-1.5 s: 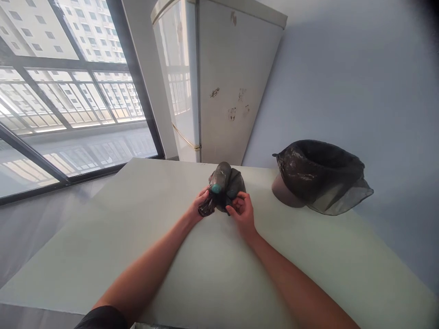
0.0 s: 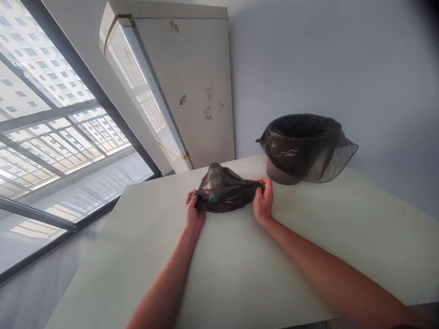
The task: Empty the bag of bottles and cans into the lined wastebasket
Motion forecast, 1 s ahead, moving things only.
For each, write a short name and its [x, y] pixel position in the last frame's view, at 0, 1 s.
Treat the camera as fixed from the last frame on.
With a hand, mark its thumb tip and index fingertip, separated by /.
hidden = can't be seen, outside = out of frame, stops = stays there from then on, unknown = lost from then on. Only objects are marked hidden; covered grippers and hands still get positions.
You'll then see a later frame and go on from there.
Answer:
right hand: [259, 188]/[257, 183] [239, 197]/[241, 182]

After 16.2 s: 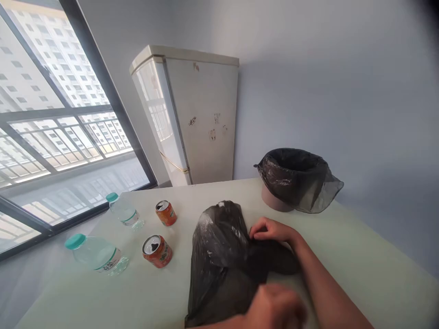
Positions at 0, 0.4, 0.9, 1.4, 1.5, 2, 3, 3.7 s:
black plastic bag: [226, 263] [242, 276] [244, 283] [245, 287] [245, 287] [244, 289] [248, 285] [246, 237]
left hand: [308, 327]/outside [230, 233]/[226, 219] [229, 240]/[226, 231] [229, 241]/[227, 231] [229, 241]/[227, 232] [229, 240]/[228, 230] [225, 238]/[234, 235] [251, 216]/[264, 194]
right hand: [253, 237]/[250, 240] [249, 209]/[247, 206] [256, 211]/[247, 212] [241, 225]/[233, 214] [240, 223]/[234, 216] [240, 222]/[235, 221] [248, 212]/[244, 212] [253, 208]/[246, 213]

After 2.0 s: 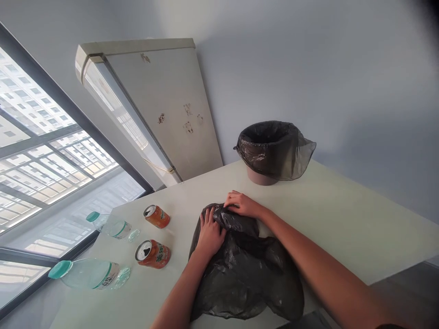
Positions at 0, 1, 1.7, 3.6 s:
black plastic bag: [241, 267] [243, 263] [227, 221] [234, 220]
left hand: [223, 227]/[221, 218] [216, 226]/[224, 221] [230, 201]/[237, 176] [221, 210]/[215, 222]
right hand: [227, 208]/[223, 208] [232, 196]/[229, 197] [229, 192]/[224, 198] [198, 163]/[234, 194]

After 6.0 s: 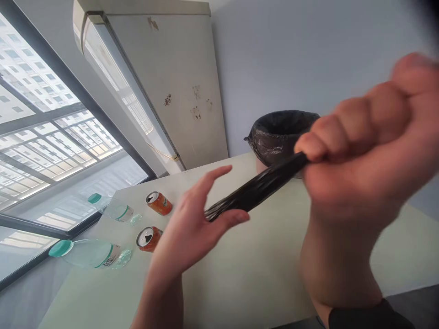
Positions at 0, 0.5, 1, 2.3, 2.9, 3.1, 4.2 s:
black plastic bag: [259, 187] [259, 173] [230, 160] [214, 215] [229, 173] [238, 156] [199, 174]
left hand: [244, 207]/[231, 169] [243, 202]/[245, 211] [230, 184]/[224, 203] [230, 197]/[226, 206] [235, 194]/[226, 215] [231, 190]/[231, 207] [205, 172]/[209, 185]
right hand: [391, 67]/[393, 133] [358, 67]/[344, 130] [205, 164]/[197, 178] [192, 166]/[191, 181] [214, 138]/[215, 161] [225, 124]/[222, 147] [229, 166]/[207, 126]

